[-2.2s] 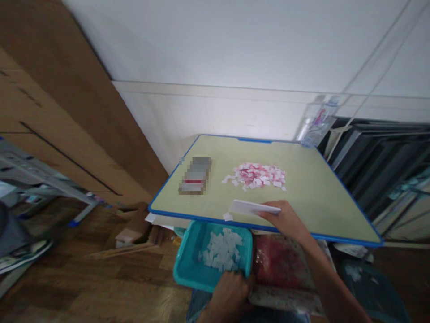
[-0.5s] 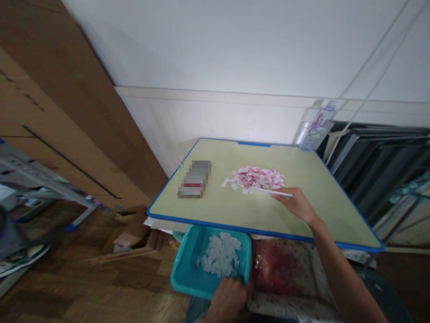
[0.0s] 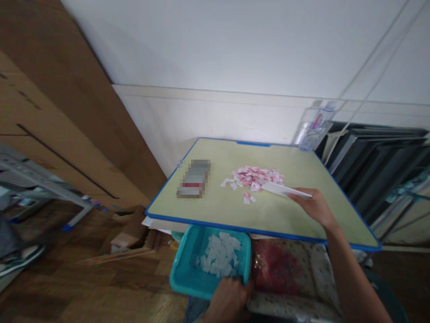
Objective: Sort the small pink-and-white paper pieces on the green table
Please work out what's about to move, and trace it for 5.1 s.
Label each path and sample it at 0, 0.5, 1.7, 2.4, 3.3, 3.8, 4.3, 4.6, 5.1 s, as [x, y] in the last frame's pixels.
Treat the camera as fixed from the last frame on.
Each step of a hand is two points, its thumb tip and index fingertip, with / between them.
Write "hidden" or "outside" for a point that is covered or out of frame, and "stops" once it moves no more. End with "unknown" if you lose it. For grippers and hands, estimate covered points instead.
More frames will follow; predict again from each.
white card scraper: [286, 190] [284, 197] [266, 190] [282, 194] [276, 196] [270, 198] [257, 191] [261, 195] [291, 209]
small cluster of white paper pieces: [249, 199] [249, 199] [249, 199] [249, 199] [249, 199] [246, 204] [242, 207] stops
right hand: [290, 195]/[285, 194] [289, 201]/[285, 202] [271, 195]/[267, 194] [287, 202]/[283, 203] [281, 200]/[276, 200] [275, 201]/[268, 201] [261, 195]/[256, 194] [266, 198]/[260, 196] [301, 209]/[290, 208]

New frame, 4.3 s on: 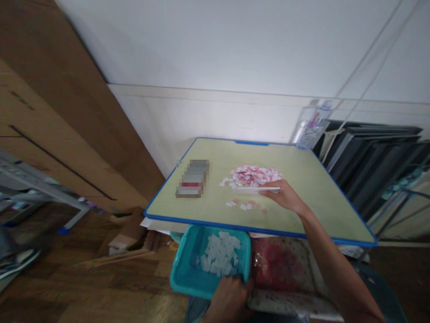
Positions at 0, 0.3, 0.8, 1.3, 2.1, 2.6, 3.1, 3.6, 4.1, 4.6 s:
white card scraper: [256, 189] [260, 194] [290, 207] [270, 202] [275, 207] [283, 202] [271, 204] [274, 200] [283, 212] [301, 202]
right hand: [260, 194]/[255, 193] [265, 196]/[259, 195] [299, 207]/[289, 206] [279, 203]/[269, 201] [289, 206]/[276, 206] [293, 202]/[281, 202] [281, 203]/[271, 203] [282, 200]/[273, 198] [292, 210]/[281, 211] [310, 206]/[308, 208]

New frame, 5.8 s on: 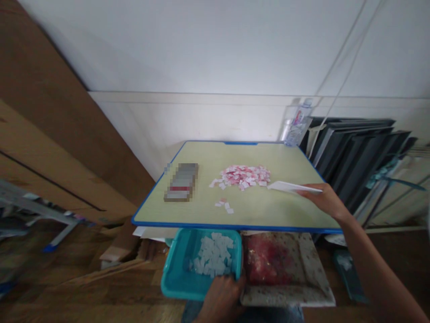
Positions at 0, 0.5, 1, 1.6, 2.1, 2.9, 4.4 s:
white card scraper: [293, 188] [290, 196] [262, 202] [259, 211] [244, 220] [250, 204] [240, 199]
small white paper piece: [269, 188] [265, 197] [236, 212] [231, 223] hidden hidden hidden
small cluster of white paper pieces: [226, 206] [226, 206] [226, 206] [226, 206] [226, 206] [226, 206] [217, 207]
left hand: [242, 305]/[244, 281] [242, 305]/[244, 282] [243, 306]/[243, 286] [245, 305]/[243, 287] [246, 304]/[243, 288] [249, 300]/[244, 286] [249, 300]/[246, 283]
right hand: [299, 193]/[295, 193] [297, 199]/[293, 201] [265, 207]/[262, 209] [264, 217]/[264, 223] [251, 223]/[251, 230] [255, 209]/[256, 216] [244, 203]/[247, 211]

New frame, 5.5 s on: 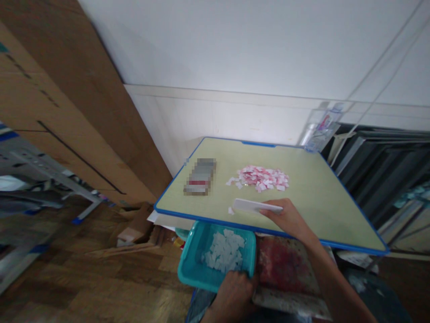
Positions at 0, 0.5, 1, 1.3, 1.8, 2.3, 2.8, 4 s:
white card scraper: [257, 206] [257, 209] [262, 207] [255, 215] [260, 206] [253, 192] [258, 206] [313, 208]
small cluster of white paper pieces: [231, 210] [233, 213] [234, 214] [232, 220] hidden hidden hidden hidden
left hand: [259, 303]/[256, 286] [259, 302]/[256, 288] [258, 301]/[257, 284] [258, 302]/[257, 286] [260, 302]/[256, 289] [261, 298]/[258, 277] stops
right hand: [262, 210]/[261, 216] [263, 211]/[259, 213] [267, 212]/[263, 214] [260, 218]/[259, 225] [264, 210]/[261, 213] [255, 196]/[254, 198] [267, 204]/[259, 203] [323, 215]/[326, 219]

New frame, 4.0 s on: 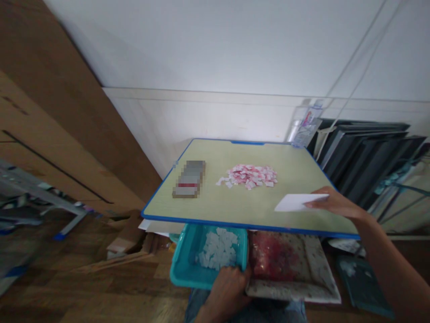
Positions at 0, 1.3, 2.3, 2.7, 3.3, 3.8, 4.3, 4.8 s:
white card scraper: [299, 202] hidden [290, 188] [294, 196] [302, 196] [296, 191] [287, 189] [253, 201]
small white paper piece: hidden hidden [270, 190] [270, 195] [276, 196] [277, 192] [269, 193] [235, 208]

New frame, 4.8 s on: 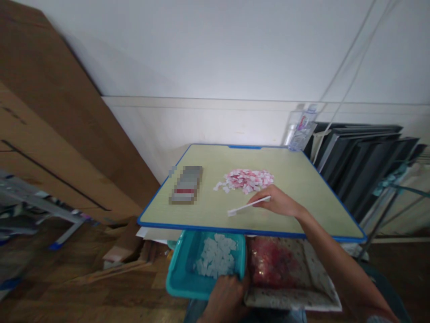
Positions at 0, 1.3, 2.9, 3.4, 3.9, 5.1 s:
white card scraper: [250, 205] [236, 228] [241, 236] [276, 200] [293, 218] [285, 188]
speckled rectangular tray: [288, 273] [285, 272] [284, 272] [287, 270] [287, 269] [283, 261]
small white paper piece: [232, 213] [213, 228] hidden hidden hidden hidden
left hand: [249, 306]/[249, 281] [252, 304]/[248, 285] [251, 304]/[250, 283] [251, 294]/[250, 273] [252, 290]/[249, 269] [253, 291]/[245, 274]
right hand: [256, 203]/[250, 205] [245, 227]/[237, 227] [253, 235]/[241, 235] [281, 204]/[278, 205] [299, 221]/[292, 222] [293, 190]/[288, 184]

